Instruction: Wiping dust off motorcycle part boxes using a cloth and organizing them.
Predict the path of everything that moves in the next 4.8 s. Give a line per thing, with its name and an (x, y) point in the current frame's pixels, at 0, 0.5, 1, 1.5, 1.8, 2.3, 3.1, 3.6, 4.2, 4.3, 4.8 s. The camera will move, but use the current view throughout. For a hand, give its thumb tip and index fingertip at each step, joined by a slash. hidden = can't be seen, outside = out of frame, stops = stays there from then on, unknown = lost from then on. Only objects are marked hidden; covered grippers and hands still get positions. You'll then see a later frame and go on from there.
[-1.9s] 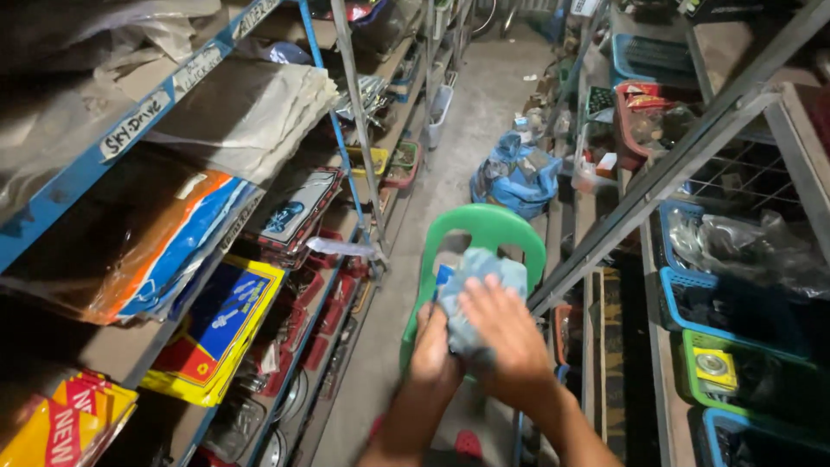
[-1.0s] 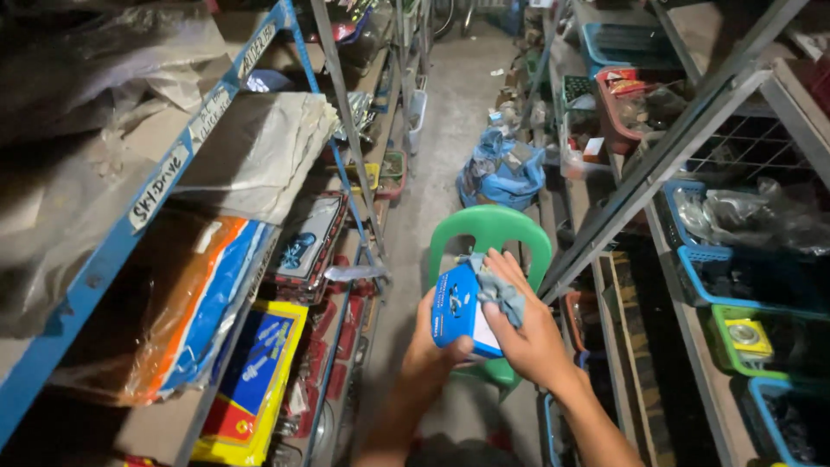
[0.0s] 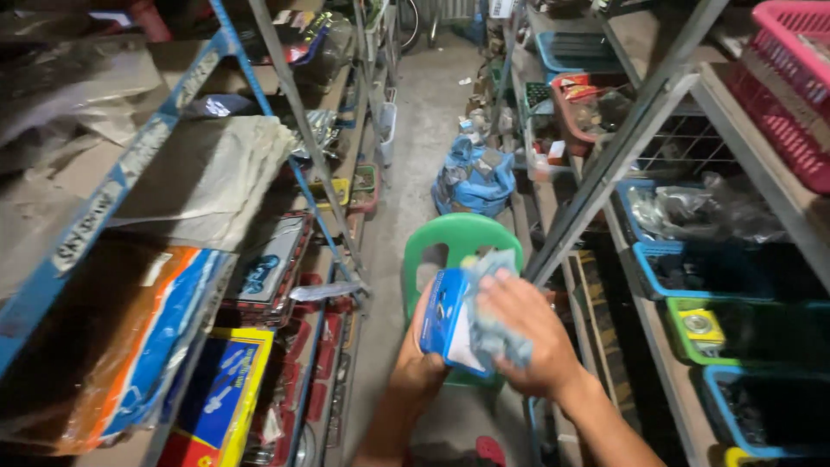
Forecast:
light blue-grey cloth: (495, 311) (585, 266) (469, 299) (430, 338) (446, 349) (522, 330) (471, 332) (415, 342) (456, 333) (471, 330) (508, 333)
blue main switch box: (454, 322) (503, 321) (437, 325) (391, 338) (407, 329) (484, 314) (449, 368) (388, 370) (439, 341) (453, 342) (491, 328)
left hand: (444, 359)/(443, 278) (510, 372)/(460, 288) (460, 376)/(413, 298) (391, 376)/(384, 318) (404, 369)/(397, 314) (493, 353)/(464, 306) (478, 393)/(450, 333) (408, 390)/(393, 342) (451, 370)/(432, 327) (473, 370)/(447, 325) (503, 363)/(477, 328)
right hand: (489, 342)/(482, 298) (579, 282)/(564, 273) (470, 349)/(454, 300) (417, 397)/(410, 334) (428, 419)/(421, 356) (512, 383)/(506, 326) (459, 364)/(449, 327) (402, 389)/(397, 345) (445, 387)/(433, 344) (468, 375)/(453, 335) (508, 378)/(487, 341)

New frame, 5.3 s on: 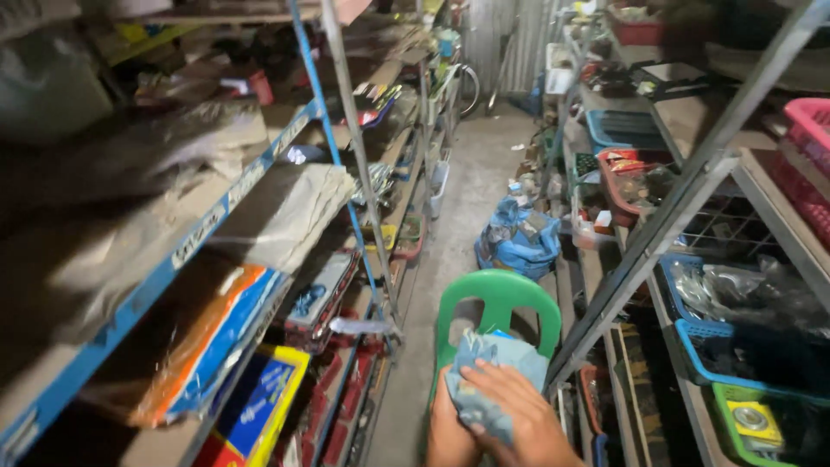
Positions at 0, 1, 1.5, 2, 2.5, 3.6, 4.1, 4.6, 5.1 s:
light blue-grey cloth: (495, 376) (530, 385) (565, 371) (544, 368) (506, 373) (588, 368) (678, 395) outside outside
blue main switch box: (490, 363) (470, 369) (518, 340) (496, 348) (463, 327) (533, 363) (611, 354) outside outside
left hand: (489, 408)/(468, 366) (469, 402)/(436, 358) (535, 379)/(479, 351) (514, 385)/(462, 358) (472, 366)/(429, 332) (530, 394)/(487, 347) (592, 386)/(559, 331) outside outside
right hand: (477, 419)/(469, 375) (508, 396)/(518, 366) (553, 377)/(550, 362) (535, 373)/(525, 369) (503, 369)/(496, 363) (573, 390)/(575, 329) (653, 413)/(669, 358) outside outside

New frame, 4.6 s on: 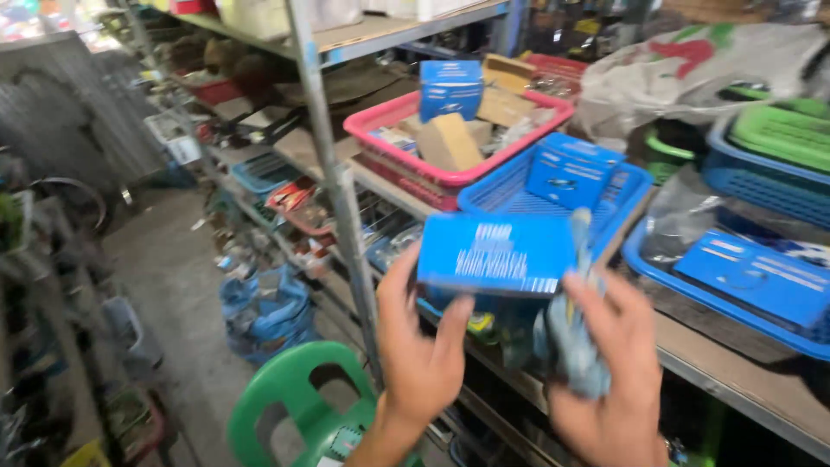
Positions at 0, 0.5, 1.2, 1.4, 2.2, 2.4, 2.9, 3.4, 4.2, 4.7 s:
light blue-grey cloth: (575, 331) (604, 192) (573, 208) (571, 204) (567, 214) (574, 207) (560, 180) (596, 193) (580, 216) (584, 202)
blue main switch box: (498, 266) (554, 161) (554, 180) (551, 176) (552, 177) (553, 179) (547, 161) (552, 166) (549, 166) (544, 175)
blue main switch box: (571, 171) (571, 171) (571, 171) (571, 171) (571, 171) (571, 171) (571, 171) (571, 171) (570, 147) (566, 143)
left hand: (466, 302)/(422, 246) (532, 178)/(505, 134) (533, 198)/(513, 178) (530, 199)/(519, 184) (541, 217)/(531, 210) (540, 204)/(524, 187) (554, 204)/(542, 170) (578, 185)/(527, 157) (572, 174)/(540, 143) (553, 194)/(528, 149)
right hand: (556, 365)/(565, 282) (591, 217)/(611, 145) (572, 229)/(580, 189) (574, 232)/(581, 187) (569, 231)/(573, 208) (574, 228)/(582, 203) (562, 195)/(561, 158) (607, 206)/(608, 182) (590, 174)/(592, 149) (585, 157)/(585, 138)

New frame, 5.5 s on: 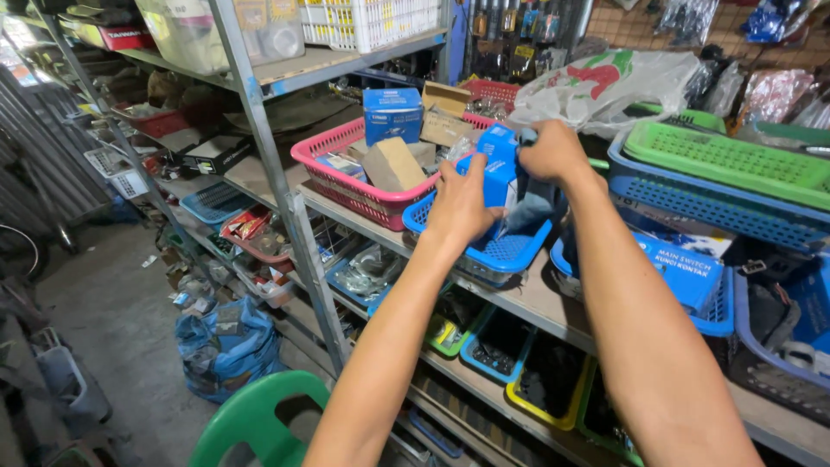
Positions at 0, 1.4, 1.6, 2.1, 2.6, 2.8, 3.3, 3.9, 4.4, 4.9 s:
light blue-grey cloth: (532, 201) (538, 219) (531, 216) (275, 398) (291, 464) outside outside outside outside outside
blue main switch box: (502, 147) (526, 168) (526, 168) hidden hidden hidden hidden hidden hidden hidden
left hand: (504, 214)/(481, 162) (501, 212)/(473, 161) (466, 212)/(449, 182) (192, 419)/(189, 412) outside outside outside outside outside outside
right hand: (529, 156)/(520, 146) (542, 236)/(534, 199) (541, 213)/(534, 173) (292, 374)/(280, 356) (287, 465)/(301, 438) outside outside outside outside outside

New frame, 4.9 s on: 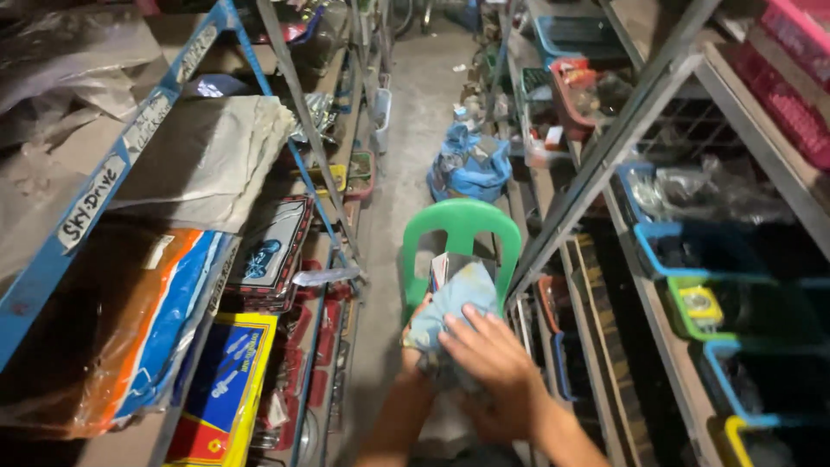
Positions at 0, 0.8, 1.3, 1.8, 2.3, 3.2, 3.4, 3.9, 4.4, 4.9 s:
light blue-grey cloth: (454, 315) (547, 279) (541, 273) (450, 279) (498, 275) (542, 291) (542, 261) (488, 299) (497, 307) (526, 310)
black and white box with red and blue stripes: (444, 288) (500, 293) (503, 285) (428, 287) (433, 293) (505, 267) (506, 288) (457, 316) (466, 326) (495, 299)
left hand: (427, 312)/(449, 299) (469, 291)/(489, 272) (480, 292)/(487, 267) (435, 316)/(416, 281) (398, 293)/(427, 278) (478, 278)/(496, 257) (488, 286)/(501, 261) (432, 315)/(454, 295) (439, 322)/(462, 301) (474, 311)/(480, 280)
right hand: (459, 393)/(444, 335) (556, 304)/(548, 265) (552, 318)/(539, 272) (456, 312)/(439, 271) (494, 280)/(492, 242) (548, 318)/(533, 283) (541, 284)/(528, 253) (487, 330)/(476, 301) (498, 337)/(489, 311) (535, 337)/(517, 313)

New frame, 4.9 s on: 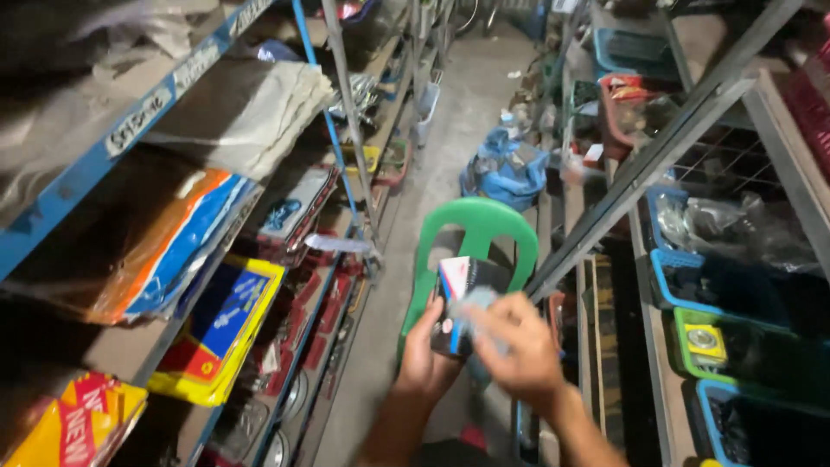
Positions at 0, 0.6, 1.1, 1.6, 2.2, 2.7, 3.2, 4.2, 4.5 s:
light blue-grey cloth: (477, 311) (500, 307) (448, 330) (459, 324) (488, 336) (463, 319) (370, 287) (476, 273) (458, 331)
black and white box with red and blue stripes: (462, 301) (452, 322) (450, 306) (449, 293) (468, 303) (425, 313) (371, 318) (467, 333) (452, 307)
left hand: (438, 306)/(454, 281) (420, 320)/(438, 283) (427, 299)/(440, 269) (427, 294)/(433, 264) (434, 291)/(459, 277) (395, 301)/(428, 293) (352, 299)/(373, 281) (435, 306)/(467, 295) (423, 292)/(454, 283)
right hand: (479, 339)/(467, 311) (501, 312)/(496, 282) (437, 357)/(431, 325) (460, 349)/(452, 315) (484, 358)/(479, 323) (457, 325)/(458, 294) (357, 318)/(361, 277) (478, 302)/(467, 273) (455, 354)/(443, 325)

